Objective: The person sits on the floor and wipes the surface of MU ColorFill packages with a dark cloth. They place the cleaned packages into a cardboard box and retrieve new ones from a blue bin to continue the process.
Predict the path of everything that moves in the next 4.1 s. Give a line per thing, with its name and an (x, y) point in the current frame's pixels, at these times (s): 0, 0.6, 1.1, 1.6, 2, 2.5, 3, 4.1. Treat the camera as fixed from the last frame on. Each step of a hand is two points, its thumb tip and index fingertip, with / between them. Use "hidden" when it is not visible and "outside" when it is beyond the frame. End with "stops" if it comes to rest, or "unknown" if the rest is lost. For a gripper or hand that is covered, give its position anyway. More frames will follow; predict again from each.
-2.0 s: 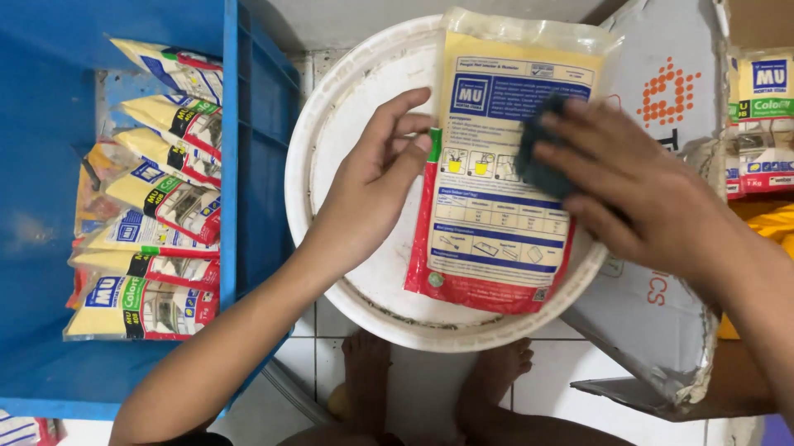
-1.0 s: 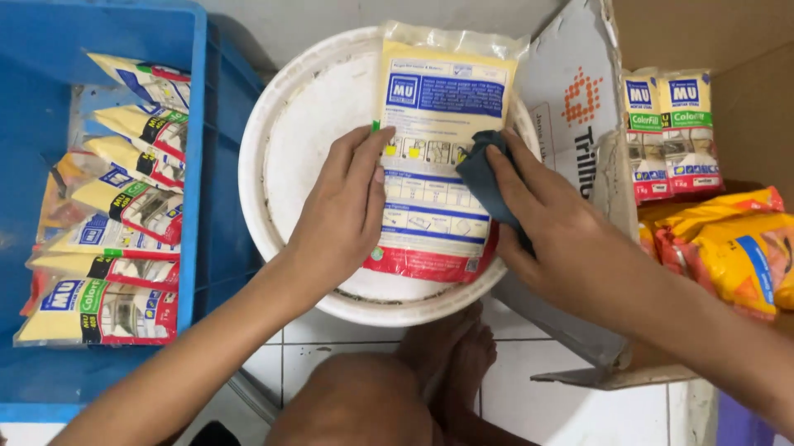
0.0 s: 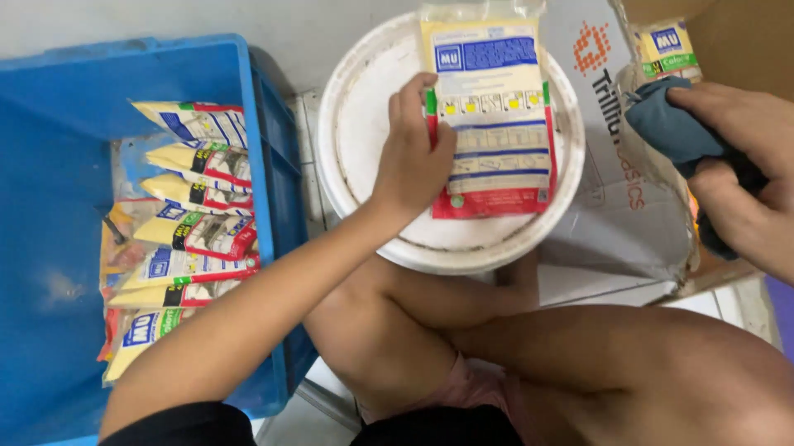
dark blue-grey cloth: (680, 134) (552, 45) (519, 78) (500, 77) (500, 75) (440, 104) (452, 65) (540, 56)
yellow and red MU ColorFill package: (489, 114) (492, 101) (499, 103) (497, 105) (493, 106) (457, 126) (457, 124) (469, 114)
left hand: (441, 123)/(440, 80) (445, 108)/(443, 66) (452, 101)/(446, 67) (441, 97)/(440, 65) (432, 98)/(431, 66) (401, 123)/(393, 99) (394, 121)/(379, 95) (495, 65)/(488, 90)
right hand: (706, 170)/(669, 97) (579, 65)/(538, 13) (542, 106)/(511, 61) (514, 102)/(491, 63) (515, 97)/(492, 61) (469, 130)/(430, 102) (473, 95)/(445, 56) (491, 148)/(464, 103)

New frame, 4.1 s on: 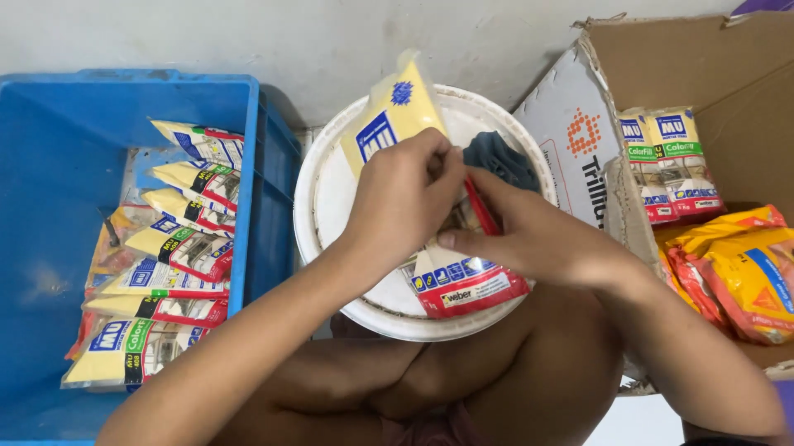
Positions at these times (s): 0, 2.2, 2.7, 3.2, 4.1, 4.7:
yellow and red MU ColorFill package: (428, 198) (681, 162) (666, 164) (662, 162) (664, 161) (657, 165)
left hand: (456, 159)/(446, 182) (664, 169)/(626, 140) (637, 208)/(640, 159) (625, 208)/(637, 156) (618, 201)/(636, 163) (622, 194)/(635, 164)
right hand: (441, 236)/(433, 182) (668, 164)/(658, 153) (654, 174)/(669, 153) (636, 190)/(652, 157) (634, 187)/(653, 158) (627, 189)/(650, 158)

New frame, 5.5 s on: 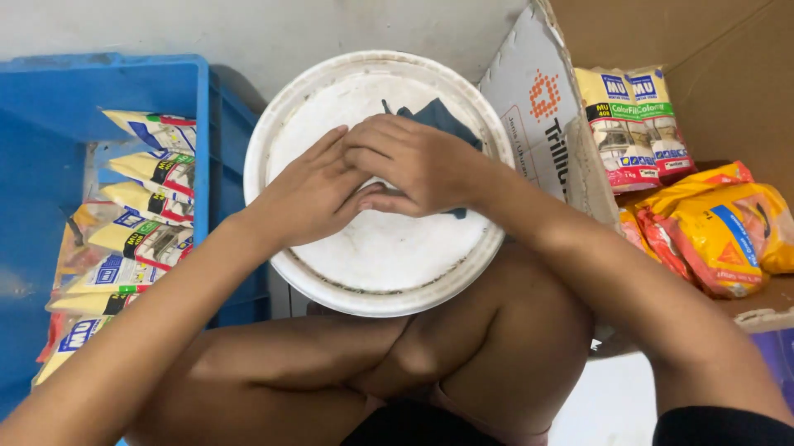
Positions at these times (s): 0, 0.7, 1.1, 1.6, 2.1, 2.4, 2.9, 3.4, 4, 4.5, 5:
dark blue-grey cloth: (437, 128) (437, 128) (437, 128) (437, 128) (437, 128) (437, 128) (437, 128) (421, 146) (429, 175) (397, 83) (492, 148)
yellow and red MU ColorFill package: (128, 273) (128, 273) (128, 273) (148, 269) (94, 262) (26, 274) outside (210, 216) (372, 190) (369, 195) (373, 180)
left hand: (378, 196)/(384, 165) (331, 170)/(326, 156) unknown
right hand: (354, 206)/(343, 159) (278, 194)/(254, 149) (111, 228)/(94, 202) (132, 286)/(123, 271) (116, 285)/(93, 253) (62, 264)/(66, 252) outside (408, 169)/(396, 139) (435, 194)/(439, 141) (394, 106)/(400, 75) (494, 142)/(487, 120)

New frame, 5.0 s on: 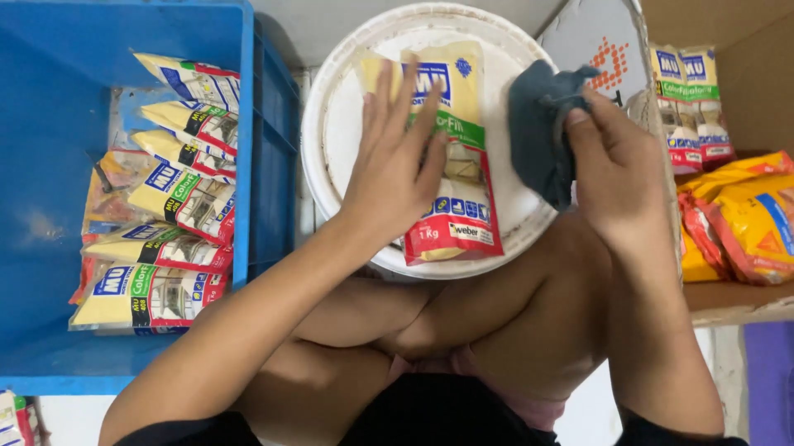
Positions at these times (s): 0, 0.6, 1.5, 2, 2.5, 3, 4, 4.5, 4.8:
dark blue-grey cloth: (546, 130) (348, 82) (389, 158) (421, 54) (483, 214) (450, 164) (442, 106) (457, 129) (449, 91)
yellow and red MU ColorFill package: (437, 155) (425, 157) (430, 169) (439, 134) (442, 146) (449, 149) (448, 155) stops
left hand: (441, 146)/(445, 97) (462, 268)/(483, 222) (479, 259)/(474, 223) (479, 240)/(507, 200) (455, 246)/(497, 252) (470, 260)/(464, 139) (404, 120)/(407, 87) stops
right hand: (572, 124)/(560, 101) (368, 88)/(354, 74) (401, 176)/(384, 158) (425, 88)/(407, 43) (472, 255)/(438, 230) (431, 173)/(403, 138) (444, 132)/(436, 87) (459, 158)/(466, 107) (448, 130)/(456, 78)

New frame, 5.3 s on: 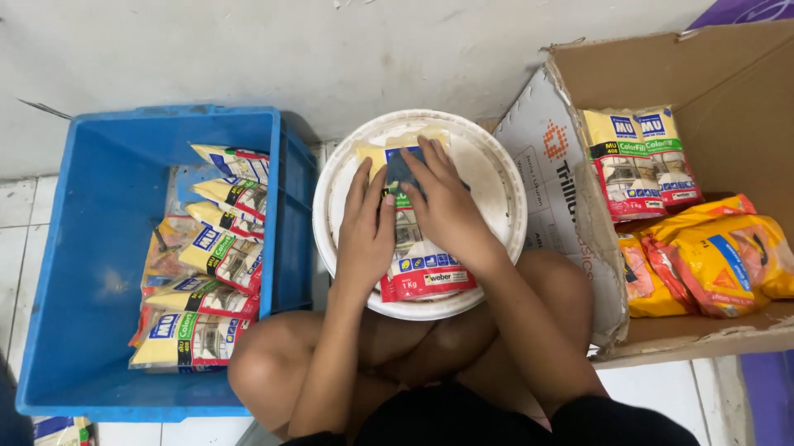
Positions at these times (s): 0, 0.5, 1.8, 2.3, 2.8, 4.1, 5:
dark blue-grey cloth: (407, 171) (417, 213) (416, 229) (402, 204) hidden (415, 187) (406, 177)
left hand: (388, 196)/(385, 166) (385, 181)/(388, 158) (386, 192)/(383, 155) (361, 183)/(365, 155) (387, 174)/(384, 142) (362, 197)/(385, 174) (366, 202)/(371, 156)
right hand: (407, 186)/(402, 151) (412, 235)/(395, 204) (426, 245)/(406, 221) (386, 238)/(374, 207) (384, 197)/(371, 177) (427, 203)/(416, 172) (409, 200)/(395, 171)

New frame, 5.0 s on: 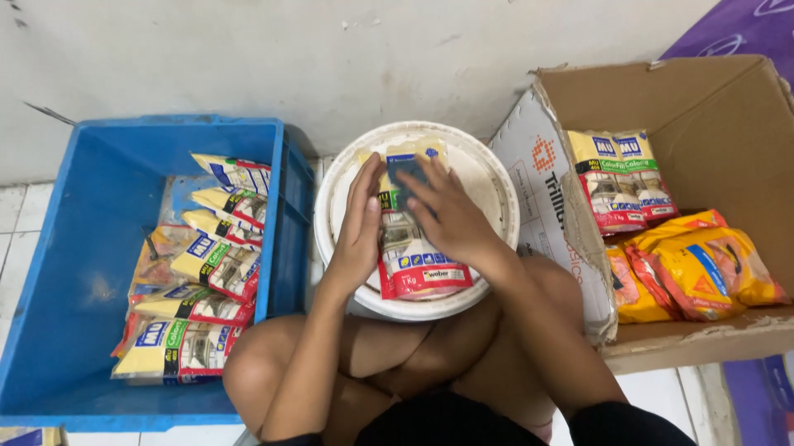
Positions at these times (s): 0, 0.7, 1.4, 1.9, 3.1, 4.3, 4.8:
dark blue-grey cloth: (408, 180) (424, 193) (426, 208) (415, 183) (415, 171) (395, 189) (400, 196)
left hand: (372, 197)/(377, 156) (394, 202)/(393, 159) (394, 197)/(391, 153) (401, 198)/(388, 156) (400, 200)/(377, 153) (357, 188)/(372, 166) (353, 188)/(376, 166)
right hand: (410, 200)/(397, 174) (401, 233)/(399, 203) (417, 254)/(401, 224) (407, 214)/(402, 200) (413, 194)/(415, 161) (403, 211)/(382, 195) (402, 219)/(392, 216)

